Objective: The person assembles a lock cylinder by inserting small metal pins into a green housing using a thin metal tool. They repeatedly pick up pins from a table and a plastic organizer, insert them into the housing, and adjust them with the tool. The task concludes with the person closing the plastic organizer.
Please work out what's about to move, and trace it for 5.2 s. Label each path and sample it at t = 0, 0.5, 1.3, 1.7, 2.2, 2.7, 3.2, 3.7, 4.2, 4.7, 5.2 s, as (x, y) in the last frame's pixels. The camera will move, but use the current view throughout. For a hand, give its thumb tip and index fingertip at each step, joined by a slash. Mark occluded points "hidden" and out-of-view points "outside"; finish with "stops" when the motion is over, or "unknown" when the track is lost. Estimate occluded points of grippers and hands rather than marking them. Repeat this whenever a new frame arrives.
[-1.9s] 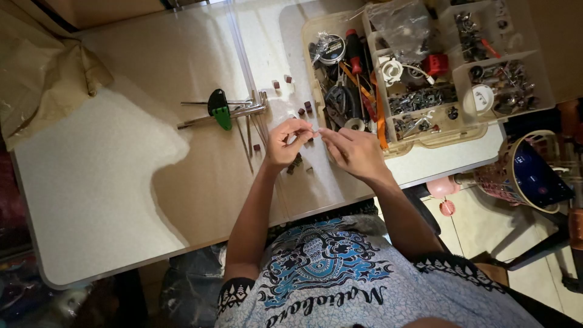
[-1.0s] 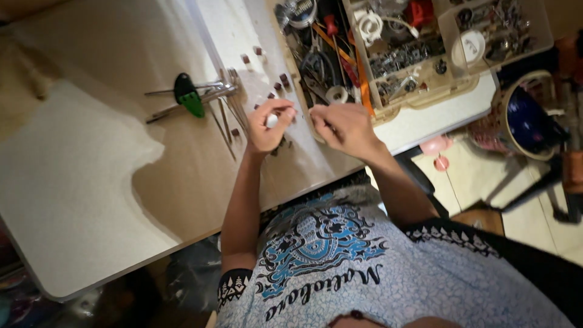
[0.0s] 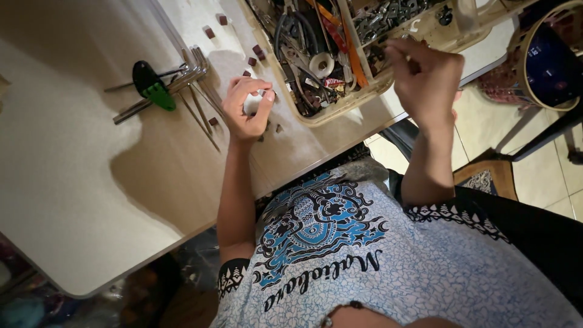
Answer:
small dark metal lock part: hidden hidden hidden hidden hidden hidden (265, 113) (264, 100) (325, 77) (365, 67) (362, 61)
left hand: (271, 92)/(267, 88) (270, 92)/(267, 88) (260, 90)/(259, 86) (241, 96)/(240, 89) (253, 124)/(252, 112) (264, 122)/(257, 111) (263, 118)/(262, 109) (263, 104)/(259, 95) (318, 78)/(319, 70) (366, 72)/(366, 54) (360, 63)/(371, 45)
right hand: (395, 50)/(390, 45) (407, 56)/(393, 41) (409, 52)/(394, 44) (382, 54)/(373, 35) (321, 84)/(305, 71) (322, 85)/(306, 71) (321, 83)/(305, 68) (315, 86)/(303, 71) (415, 57)/(422, 39) (405, 53)/(416, 29) (401, 51)/(406, 27)

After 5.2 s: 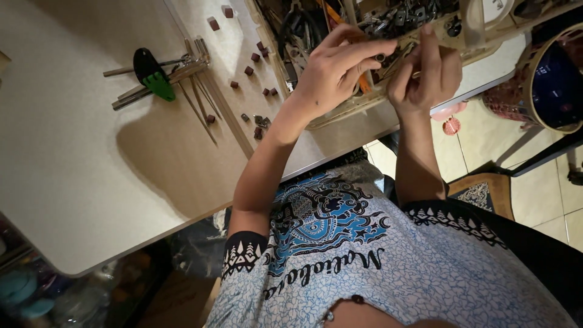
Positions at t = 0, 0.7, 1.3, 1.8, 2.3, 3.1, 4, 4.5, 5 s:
small dark metal lock part: hidden hidden hidden hidden hidden (233, 128) (335, 84) (426, 53) (415, 42)
left hand: (377, 60)/(392, 41) (380, 65)/(385, 43) (356, 81)/(370, 60) (296, 109)/(287, 91) (250, 124)/(243, 112) (233, 130)/(227, 123) (331, 82)/(327, 77) (366, 77)/(369, 52) (374, 75)/(384, 54)
right hand: (419, 52)/(430, 26) (392, 71)/(397, 51) (411, 65)/(421, 48) (443, 78)/(445, 65) (529, 110)/(537, 92) (317, 87)/(310, 73) (341, 88)/(336, 77) (430, 53)/(426, 47) (418, 53)/(423, 38)

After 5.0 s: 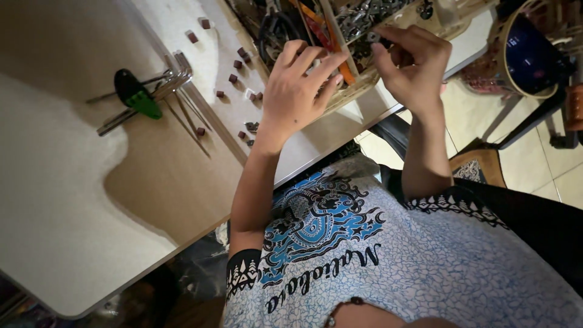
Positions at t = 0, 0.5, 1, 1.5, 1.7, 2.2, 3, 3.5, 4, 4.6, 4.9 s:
small metal lock part: hidden hidden hidden hidden hidden (248, 126) (247, 124) (237, 110) (281, 96) (295, 92) (338, 72)
left hand: (340, 74)/(344, 53) (336, 77)/(339, 51) (334, 80)/(336, 63) (244, 102)/(242, 88) (222, 115)/(223, 100) (247, 131)/(244, 122) (248, 128)/(242, 124) (234, 112)/(233, 108) (275, 99)/(272, 87) (292, 96)/(290, 85) (288, 85)/(288, 77)
right hand: (379, 48)/(380, 33) (372, 49)/(377, 38) (371, 47)/(371, 39) (381, 43)/(373, 35) (382, 44)/(375, 34) (378, 42)/(370, 33) (377, 46)/(373, 36) (368, 50)/(368, 40) (295, 103)/(290, 92) (302, 92)/(301, 86) (347, 75)/(348, 76)

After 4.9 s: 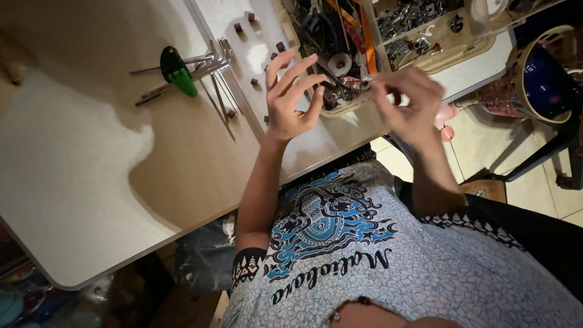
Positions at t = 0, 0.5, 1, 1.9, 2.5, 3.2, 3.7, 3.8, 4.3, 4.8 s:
small metal lock part: (368, 80) (403, 52) (403, 46) hidden hidden hidden hidden hidden hidden hidden
small metal lock part: (276, 129) (276, 129) (276, 129) (276, 129) (276, 129) (291, 120) (299, 116) (302, 112) (296, 99) (295, 104)
left hand: (319, 87)/(320, 79) (318, 92)/(323, 81) (318, 93)/(322, 83) (322, 91)/(321, 88) (272, 90)/(281, 79) (291, 133)/(289, 117) (293, 118)/(291, 111) (296, 116)/(293, 110) (296, 104)/(292, 90) (297, 109)/(292, 95)
right hand: (377, 84)/(377, 84) (411, 61)/(411, 56) (407, 52)/(410, 44) (410, 53)/(411, 47) (410, 60)/(407, 50) (420, 56)/(418, 52) (417, 54)/(418, 48) (416, 55)/(417, 48) (410, 55)/(410, 50) (346, 91)/(343, 81)

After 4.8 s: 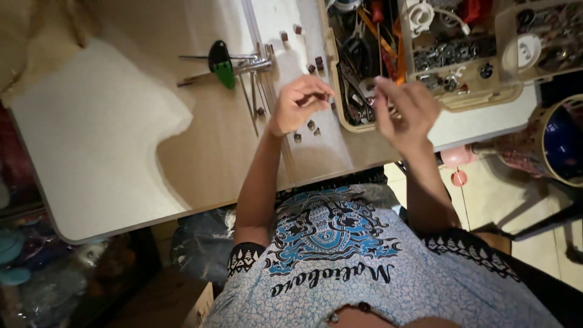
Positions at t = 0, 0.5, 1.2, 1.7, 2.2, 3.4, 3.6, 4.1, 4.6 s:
small metal lock part: (330, 98) (326, 97) (327, 95) (328, 98) (327, 97) (448, 76) (447, 73) (441, 76) hidden
left hand: (328, 106)/(327, 91) (322, 102)/(324, 86) (321, 96)/(325, 81) (325, 104)/(327, 96) (318, 87)/(320, 78) (330, 94)/(338, 70) (327, 97)/(336, 72) (329, 94)/(338, 70) (313, 77)/(311, 54)
right hand: (381, 95)/(380, 85) (332, 101)/(333, 90) (333, 99)/(336, 92) (331, 103)/(332, 97) (339, 99)/(338, 93) (445, 84)/(451, 75) (442, 79)/(450, 72) (442, 81)/(444, 73) (447, 83)/(451, 68)

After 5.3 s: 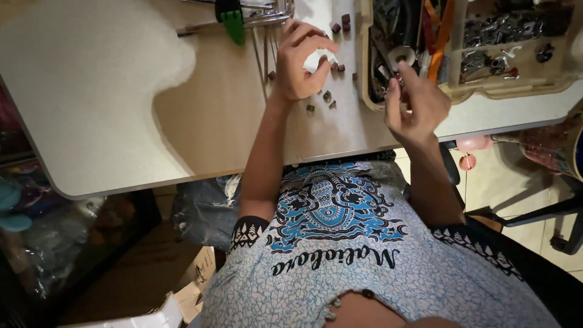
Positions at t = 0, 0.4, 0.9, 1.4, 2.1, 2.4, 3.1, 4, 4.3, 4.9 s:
small dark metal lock part: hidden (318, 89) (320, 82) (338, 61) (343, 69) (345, 70) (465, 62) (481, 62) (477, 56) hidden
tiny metal pin: (332, 105) (332, 105) (332, 105) (332, 105) (332, 105) (332, 105) (332, 105) (332, 105) (338, 92) (345, 75)
left hand: (323, 60)/(331, 49) (312, 79)/(322, 72) (314, 91)/(318, 81) (331, 66)/(335, 54) (336, 75)/(341, 49) (338, 76)/(342, 45) (352, 55)/(367, 36) (339, 77)/(338, 68) (336, 113)/(341, 93) (343, 82)/(346, 69)
right hand: (395, 80)/(404, 65) (403, 71)/(411, 54) (400, 73)/(403, 59) (374, 72)/(375, 51) (359, 79)/(349, 64) (357, 79)/(350, 64) (468, 66)/(471, 63) (478, 65)/(485, 61) (479, 63)/(483, 58) (484, 70)/(481, 61)

